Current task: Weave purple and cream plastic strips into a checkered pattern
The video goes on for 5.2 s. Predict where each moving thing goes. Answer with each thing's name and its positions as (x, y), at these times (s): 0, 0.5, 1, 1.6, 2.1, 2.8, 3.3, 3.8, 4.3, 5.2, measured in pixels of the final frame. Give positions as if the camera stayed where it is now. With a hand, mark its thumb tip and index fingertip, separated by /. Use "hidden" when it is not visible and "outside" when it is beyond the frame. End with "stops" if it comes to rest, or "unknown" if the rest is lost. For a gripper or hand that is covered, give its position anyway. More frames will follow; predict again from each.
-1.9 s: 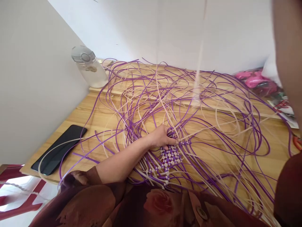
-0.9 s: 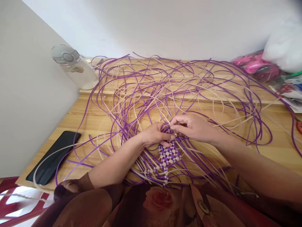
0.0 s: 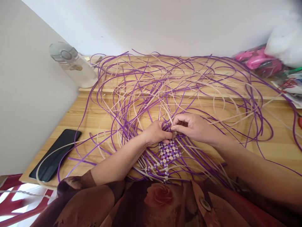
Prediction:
left hand: (176, 138)/(174, 134) (177, 138)/(174, 134) (175, 137)/(173, 136) (179, 137)/(175, 132) (182, 136)/(175, 132) (177, 134)/(171, 133) (172, 131)/(171, 133) (171, 132)/(170, 133) (174, 130)/(172, 133) (173, 136)/(170, 136)
right hand: (173, 128)/(175, 130) (181, 133)/(181, 135) (177, 131)/(178, 133) (175, 127)/(175, 131) (171, 124)/(171, 127) (171, 144)/(169, 145) (176, 143)/(170, 136) (175, 135)/(171, 134) (176, 138)/(174, 137) (175, 143)/(170, 146)

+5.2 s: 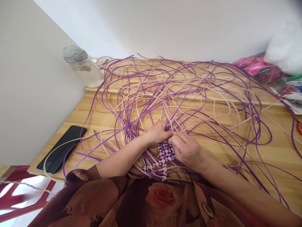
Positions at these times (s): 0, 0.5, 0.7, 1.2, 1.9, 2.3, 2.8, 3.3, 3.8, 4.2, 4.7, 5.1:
purple and cream checkered weaving: (168, 150) (169, 151) (169, 150) (170, 149) (169, 150) (170, 149) (170, 149) (170, 145) (174, 139) (181, 148) (182, 144) (181, 144)
bunch of loose purple and cream strips: (128, 122) (128, 122) (128, 122) (128, 122) (128, 122) (128, 122) (128, 122) (128, 122) (128, 122) (128, 122) (133, 120) (108, 122)
left hand: (174, 136)/(171, 136) (181, 133)/(174, 136) (182, 130)/(176, 134) (182, 134)/(174, 135) (179, 137)/(176, 133) (180, 128)/(173, 133) (174, 133)/(172, 131) (172, 123)/(169, 125) (170, 120)/(167, 122) (173, 130)/(171, 130) (156, 117)/(157, 116) (122, 130)/(117, 134)
right hand: (175, 142)/(171, 145) (180, 143)/(173, 140) (191, 133)/(184, 126) (204, 119)/(206, 121) (167, 120)/(169, 122) (178, 120)/(177, 122) (181, 141)/(179, 140) (177, 159)/(166, 150) (178, 178)/(172, 156) (214, 177)/(192, 167) (170, 157)/(171, 136) (170, 156)/(172, 136)

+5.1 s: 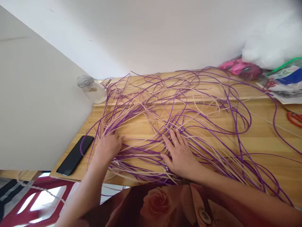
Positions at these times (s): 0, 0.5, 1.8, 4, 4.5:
purple and cream checkered weaving: (173, 143) (175, 149) (173, 147) stops
bunch of loose purple and cream strips: (111, 129) (109, 136) stops
left hand: (122, 135)/(119, 139) (166, 128)/(163, 128) (172, 133)/(172, 130) (171, 133)/(172, 131) (174, 130)/(171, 128)
right hand: (163, 154)/(164, 136) (170, 146)/(168, 131) (177, 149)/(173, 137) (179, 110)/(184, 113) (180, 121)/(181, 125)

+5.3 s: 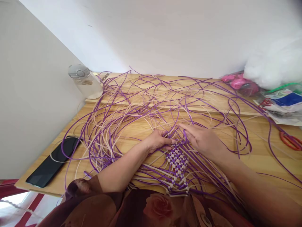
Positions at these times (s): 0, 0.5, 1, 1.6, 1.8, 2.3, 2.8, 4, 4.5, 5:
purple plastic strip: (185, 134) (178, 135) (178, 134) (178, 134) (181, 136) (179, 141) (180, 144) (199, 153) (224, 129) (250, 105)
right hand: (187, 132)/(178, 126) (177, 150)/(174, 138) (183, 135)/(178, 134) (180, 130)/(178, 134) (186, 135)/(184, 138) (181, 143)/(181, 147) (181, 149)/(186, 156) (179, 139)/(179, 140) unknown

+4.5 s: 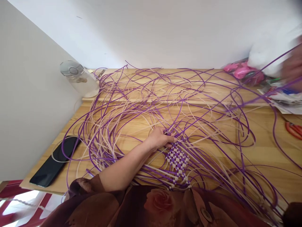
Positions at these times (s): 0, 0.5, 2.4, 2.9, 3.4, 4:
purple plastic strip: (226, 122) (254, 94) hidden hidden hidden hidden

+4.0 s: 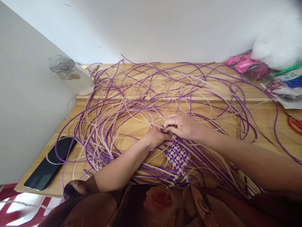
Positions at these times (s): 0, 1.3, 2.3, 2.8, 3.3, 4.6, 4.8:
purple plastic strip: hidden hidden hidden (179, 126) (195, 106) (182, 121) (182, 121)
left hand: (181, 140)/(175, 135) (176, 132)/(172, 132) (177, 134)/(173, 134) (177, 129)/(174, 132) (178, 132)/(172, 135) (181, 138)/(175, 133) (181, 138)/(175, 132)
right hand: (168, 129)/(167, 133) (170, 150)/(168, 148) (173, 143)/(172, 146) (181, 126)/(181, 129) (195, 100)/(197, 105) (185, 129)/(181, 129) (183, 132)/(179, 132)

